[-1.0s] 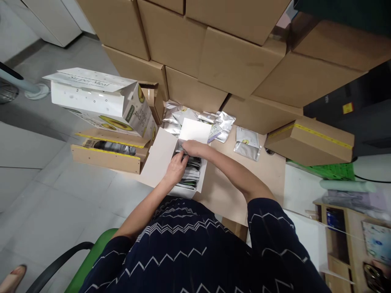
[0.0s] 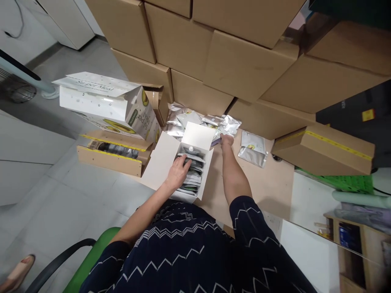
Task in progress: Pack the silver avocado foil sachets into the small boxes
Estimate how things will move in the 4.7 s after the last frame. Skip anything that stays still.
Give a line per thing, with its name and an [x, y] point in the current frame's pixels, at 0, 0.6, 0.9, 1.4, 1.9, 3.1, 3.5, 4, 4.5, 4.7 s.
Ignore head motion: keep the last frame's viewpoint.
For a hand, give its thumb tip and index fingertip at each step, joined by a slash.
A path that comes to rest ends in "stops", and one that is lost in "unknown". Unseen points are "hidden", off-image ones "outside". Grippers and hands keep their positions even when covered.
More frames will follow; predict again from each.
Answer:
avocado-print foil sachet: [219, 134] [223, 158] [224, 156] [210, 141] [198, 142] [187, 151] [186, 150] [186, 150] [187, 151] [193, 154]
right hand: [221, 135]/[221, 135] [233, 157]/[231, 159] [229, 153]/[229, 153] [223, 141]/[222, 138] [205, 141]/[202, 139] [193, 155]/[193, 155] [194, 155]/[193, 155] [193, 154]/[192, 154] [194, 155]/[194, 154] [202, 153]/[198, 153]

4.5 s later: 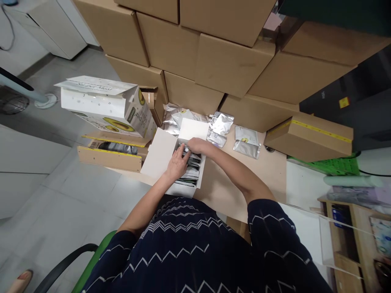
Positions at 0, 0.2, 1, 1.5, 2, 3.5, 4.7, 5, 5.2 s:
small white avocado box: [185, 163] [185, 163] [185, 164] [182, 163] [184, 163] [186, 160] [214, 171] [243, 169] [259, 167]
small white avocado box: [304, 230] [304, 230] [304, 230] [304, 230] [304, 230] [304, 230] [318, 231] [350, 244] [350, 244]
left hand: [185, 163]/[190, 152] [182, 168]/[188, 159] [161, 191]/[172, 182] [173, 173]/[164, 167] [170, 179]/[162, 178] [197, 189]/[185, 168] [201, 190]/[214, 174] [228, 183]/[243, 170] [242, 180]/[257, 168]
right hand: [191, 149]/[191, 149] [198, 146]/[195, 147] [209, 130]/[206, 133] [196, 153]/[197, 144] [199, 154]/[214, 137] [191, 143]/[200, 135] [328, 217]/[342, 219] [270, 200]/[273, 200] [316, 227]/[314, 230]

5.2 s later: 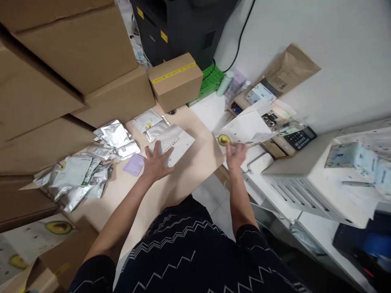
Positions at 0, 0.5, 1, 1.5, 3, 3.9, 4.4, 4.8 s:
small white avocado box: [172, 145] [192, 110] stops
small white avocado box: [246, 130] [233, 133] [212, 154] [117, 203] [127, 206] [127, 201] stops
avocado-print foil sachet: [147, 121] [147, 121] [147, 121] [147, 121] [146, 131] [120, 227] [121, 221] [140, 217]
left hand: [173, 168]/[171, 149] [194, 125]/[192, 114] [163, 161]/[166, 157] [114, 247]/[119, 234] [142, 226]/[141, 224] [144, 228]/[137, 223] [143, 229]/[131, 225] [144, 226]/[131, 220]
right hand: [229, 143]/[232, 143] [233, 142]/[240, 133] [198, 173]/[189, 167] [134, 240]/[123, 245] [138, 137]/[138, 133] [132, 214]/[126, 217] [134, 207]/[140, 209] [142, 214]/[146, 216]

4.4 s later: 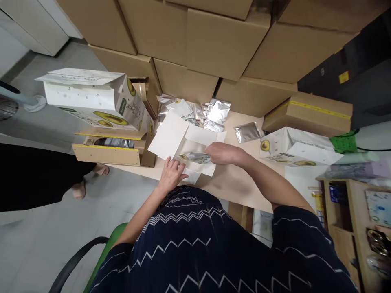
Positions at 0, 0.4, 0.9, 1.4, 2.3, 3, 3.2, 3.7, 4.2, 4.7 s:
small white avocado box: [191, 150] [193, 149] [193, 147] [193, 149] [193, 148] [193, 148] [193, 149] [192, 151] [181, 151] [182, 153]
avocado-print foil sachet: [195, 157] [195, 167] [193, 173] [193, 173] [193, 173] hidden hidden hidden hidden hidden
silver foil sachet: [247, 133] [247, 133] [247, 133] [247, 133] [240, 129] [189, 163] [192, 170] [190, 172] [187, 175] [185, 172]
left hand: [187, 175]/[184, 165] [190, 175]/[190, 162] [189, 173]/[189, 169] [186, 172]/[189, 171] [187, 174]/[190, 171] [189, 175]/[187, 174] [189, 176]/[187, 174] [184, 176]/[185, 165] [179, 177]/[179, 175] [180, 180]/[185, 178]
right hand: [211, 158]/[210, 163] [197, 167]/[197, 171] [200, 133]/[201, 125] [199, 130]/[199, 131] [251, 130]/[250, 123] [193, 160]/[188, 160] [197, 169]/[194, 170] [187, 169]/[189, 173] [185, 174]/[188, 174] [195, 116]/[192, 121]

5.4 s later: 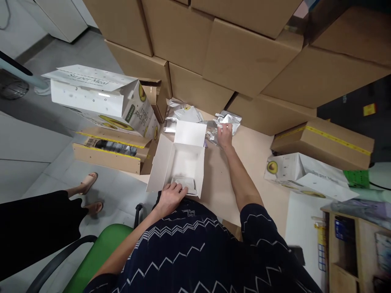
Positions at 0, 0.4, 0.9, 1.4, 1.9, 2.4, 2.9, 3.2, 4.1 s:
silver foil sachet: [229, 122] [233, 129] [182, 183] [185, 185] [188, 186] [188, 184] [188, 184] [188, 184] hidden
silver foil sachet: [212, 138] [212, 138] [212, 138] [212, 138] [212, 138] [212, 138] [209, 144] [224, 163] [180, 172]
left hand: [180, 192]/[186, 189] [182, 193]/[187, 190] [183, 194]/[187, 190] [183, 196]/[185, 187] [182, 194]/[184, 183] [183, 193]/[186, 179] stops
right hand: [220, 127]/[219, 125] [250, 131]/[244, 129] [183, 179]/[185, 176] [185, 180]/[184, 181] [182, 181]/[184, 180] [218, 132]/[216, 129] [208, 147]/[211, 141] [225, 155]/[224, 156] [183, 171]/[180, 168]

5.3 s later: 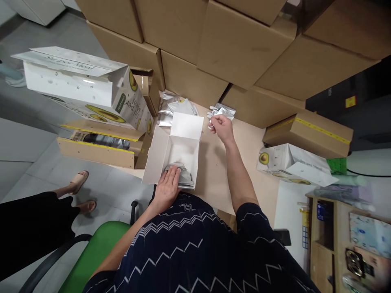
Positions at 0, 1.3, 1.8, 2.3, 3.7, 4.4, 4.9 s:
green-label foil sachet: [219, 119] [232, 139] [175, 159] [177, 171] [183, 172] [183, 172] hidden
purple sachet: hidden hidden hidden hidden hidden [198, 134] [177, 166]
right hand: [209, 122]/[206, 122] [233, 141]/[232, 136] [178, 158]/[176, 158] [179, 168]/[178, 167] [190, 141]/[191, 144] [209, 139]/[205, 137] [182, 166]/[183, 166]

